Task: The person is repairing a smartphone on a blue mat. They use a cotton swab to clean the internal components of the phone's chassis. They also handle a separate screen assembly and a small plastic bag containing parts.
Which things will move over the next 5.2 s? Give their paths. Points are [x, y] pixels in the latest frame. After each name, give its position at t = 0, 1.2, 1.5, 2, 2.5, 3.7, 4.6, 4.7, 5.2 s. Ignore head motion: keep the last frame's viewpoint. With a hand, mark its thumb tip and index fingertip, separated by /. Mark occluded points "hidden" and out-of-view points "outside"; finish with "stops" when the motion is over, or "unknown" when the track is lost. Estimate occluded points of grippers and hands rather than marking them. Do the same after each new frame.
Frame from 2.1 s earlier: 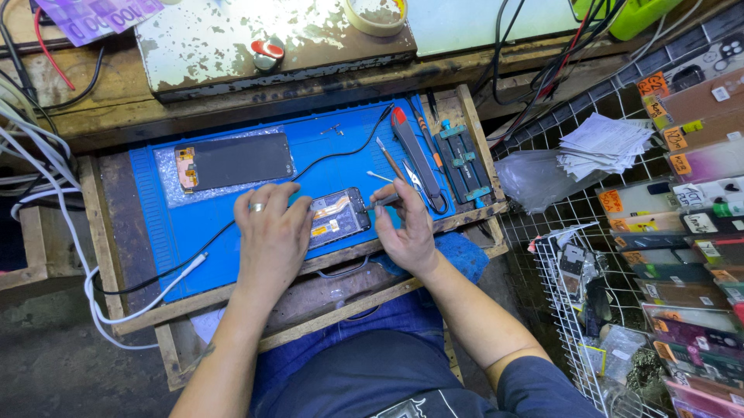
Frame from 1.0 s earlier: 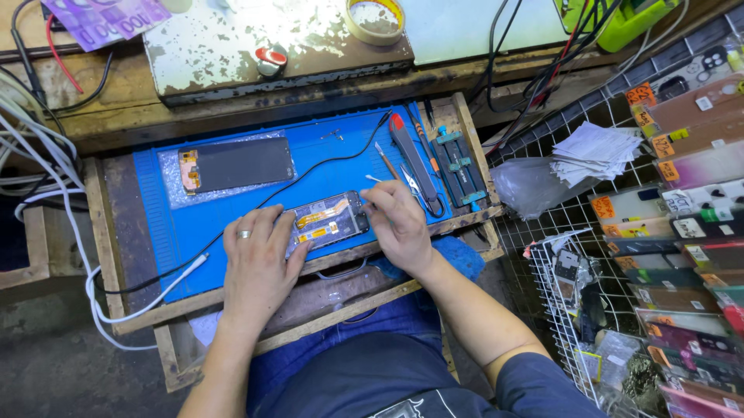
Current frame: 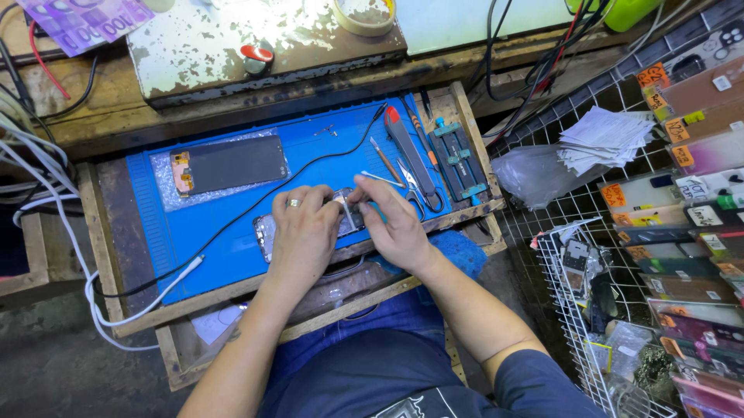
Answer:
thin metal scraper tool: [362, 199] [370, 201] [372, 200] [382, 199] [367, 196] [375, 201] [365, 199] [360, 199] [370, 197]
left hand: [338, 219]/[336, 214] [344, 220]/[342, 208] [344, 218]/[341, 210] [316, 208]/[315, 198] [306, 243]/[289, 210] stops
right hand: [363, 208]/[358, 178] [367, 209]/[377, 180] [370, 210]/[387, 180] [377, 207]/[393, 178] [372, 205]/[370, 185] [372, 204]/[378, 186] [362, 206]/[363, 183] [364, 204]/[355, 184] [367, 209]/[368, 178]

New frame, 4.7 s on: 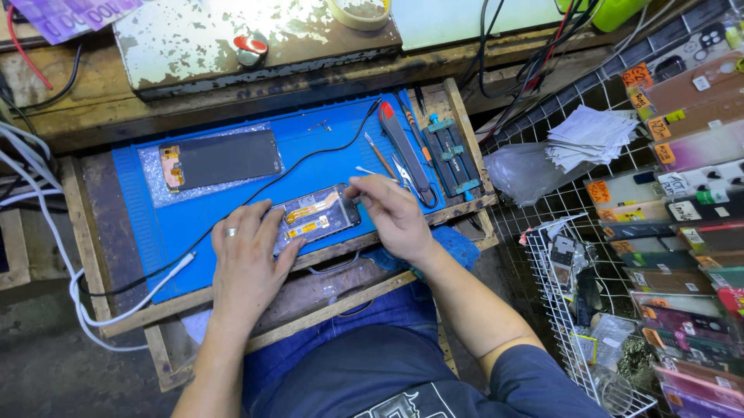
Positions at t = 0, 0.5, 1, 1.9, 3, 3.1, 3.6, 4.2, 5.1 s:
thin metal scraper tool: [356, 195] [366, 193] [374, 195] [378, 198] [377, 199] [377, 200] [377, 199] [371, 200] [339, 193]
left hand: [302, 243]/[280, 210] [301, 243]/[279, 210] [307, 236]/[294, 203] [338, 228]/[333, 207] [343, 227]/[338, 205] [343, 227]/[338, 205] [342, 227]/[337, 206] [341, 227]/[336, 206] [318, 211]/[312, 201]
right hand: [360, 201]/[351, 180] [363, 205]/[364, 174] [370, 201]/[380, 174] [374, 204]/[385, 176] [374, 203]/[383, 179] [374, 202]/[384, 178] [374, 203]/[384, 179] [369, 209]/[377, 182] [335, 203]/[350, 173]

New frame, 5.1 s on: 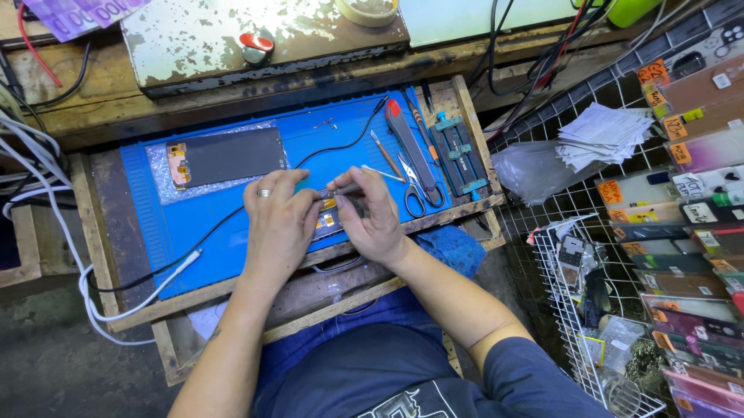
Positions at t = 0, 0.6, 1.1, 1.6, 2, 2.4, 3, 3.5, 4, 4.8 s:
thin metal scraper tool: [343, 190] [384, 184] [374, 190] [370, 181] [370, 176] [367, 181] [384, 181] [349, 187] [385, 179] [389, 187]
left hand: [322, 207]/[316, 198] [310, 203]/[309, 192] [302, 222]/[290, 202] [310, 240]/[296, 203] [313, 241]/[300, 212] [311, 241]/[298, 212] [317, 236]/[305, 211] [322, 203]/[316, 198] [311, 206]/[302, 202] [311, 237]/[292, 203]
right hand: [339, 200]/[354, 170] [377, 193]/[395, 163] [367, 196]/[378, 174] [365, 184]/[366, 163] [367, 184]/[368, 159] [364, 190]/[361, 165] [381, 189]/[394, 159] [350, 196]/[360, 166] [378, 188]/[394, 156] [381, 194]/[403, 166]

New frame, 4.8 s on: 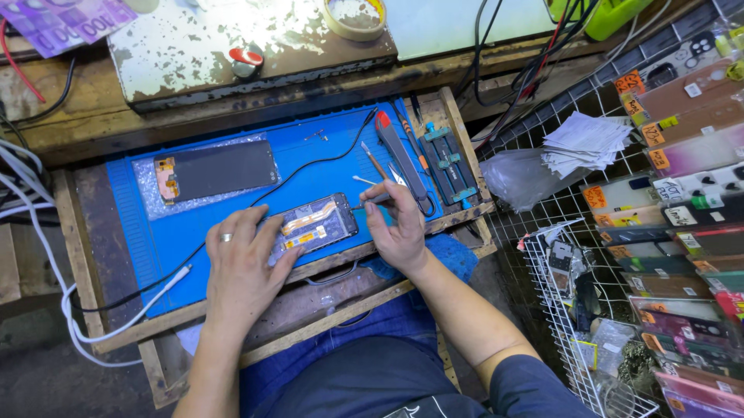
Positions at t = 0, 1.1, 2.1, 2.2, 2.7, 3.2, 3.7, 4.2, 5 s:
thin metal scraper tool: [377, 200] [372, 216] [364, 222] [361, 220] [364, 226] [406, 247] [392, 229] [373, 221] [368, 204]
left hand: [300, 253]/[281, 219] [302, 255]/[280, 220] [298, 258]/[276, 227] [299, 259]/[277, 227] [300, 253]/[278, 223] [338, 269]/[319, 240] [320, 259]/[302, 228] [301, 252]/[287, 224] [285, 233]/[285, 228]
right hand: [369, 207]/[389, 179] [368, 219]/[378, 200] [364, 223]/[365, 205] [364, 227]/[364, 206] [360, 234]/[365, 210] [400, 251]/[409, 230] [384, 238]/[394, 211] [362, 233]/[389, 200] [356, 213]/[382, 187]

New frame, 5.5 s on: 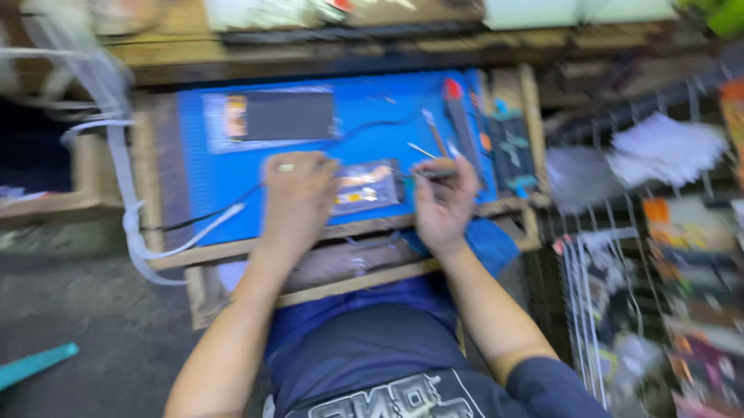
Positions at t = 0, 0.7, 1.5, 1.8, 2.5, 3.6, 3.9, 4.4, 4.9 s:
thin metal scraper tool: [432, 173] [429, 191] [417, 193] [419, 191] [415, 194] [424, 195] [425, 195] [435, 181] [449, 181]
left hand: [335, 187]/[336, 168] [349, 213]/[333, 170] [348, 212]/[333, 172] [348, 212]/[333, 172] [348, 214]/[332, 172] [385, 209]/[384, 189] [383, 211]/[382, 192] [361, 187]/[357, 180] [339, 188]/[337, 168]
right hand: [420, 183]/[459, 158] [414, 199]/[444, 173] [412, 198]/[418, 179] [414, 198]/[420, 180] [414, 202]/[418, 177] [417, 203]/[433, 177] [418, 201]/[435, 177] [421, 192]/[454, 164] [433, 192]/[470, 163]

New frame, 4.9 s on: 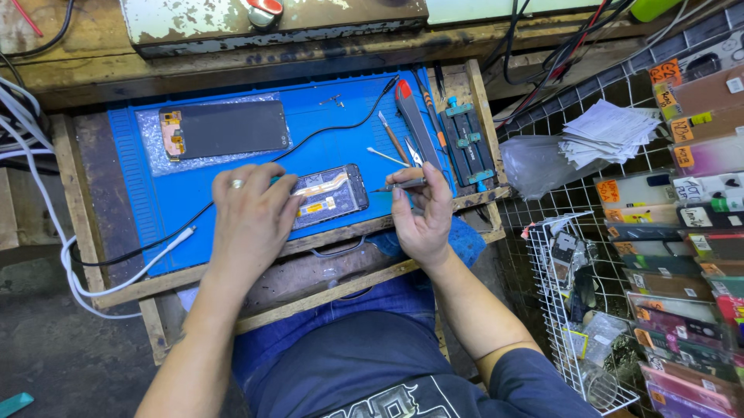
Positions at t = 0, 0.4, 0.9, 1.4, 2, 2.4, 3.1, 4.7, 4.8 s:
thin metal scraper tool: [406, 185] [413, 166] [399, 180] stops
brown-handled craft knife: [393, 138] [393, 138] [393, 138] [414, 164] [408, 222] [405, 221] [398, 215] [394, 207] [394, 207]
black cable: [293, 147] [293, 147] [293, 147] [293, 147] [293, 147] [293, 147] [298, 151] [110, 305] hidden
left hand: [298, 201]/[293, 181] [292, 235]/[273, 192] [294, 234]/[278, 191] [341, 225]/[334, 178] [350, 221]/[345, 172] [349, 221]/[341, 168] [337, 188]/[328, 162] [23, 280]/outside [175, 231]/[157, 217]
right hand: [395, 195]/[426, 164] [406, 178]/[414, 136] [391, 173]/[385, 152] [413, 153]/[406, 130] [385, 218]/[380, 202] [381, 220]/[386, 216] [377, 216]/[383, 213] [373, 209]/[382, 208] [372, 208]/[381, 207]

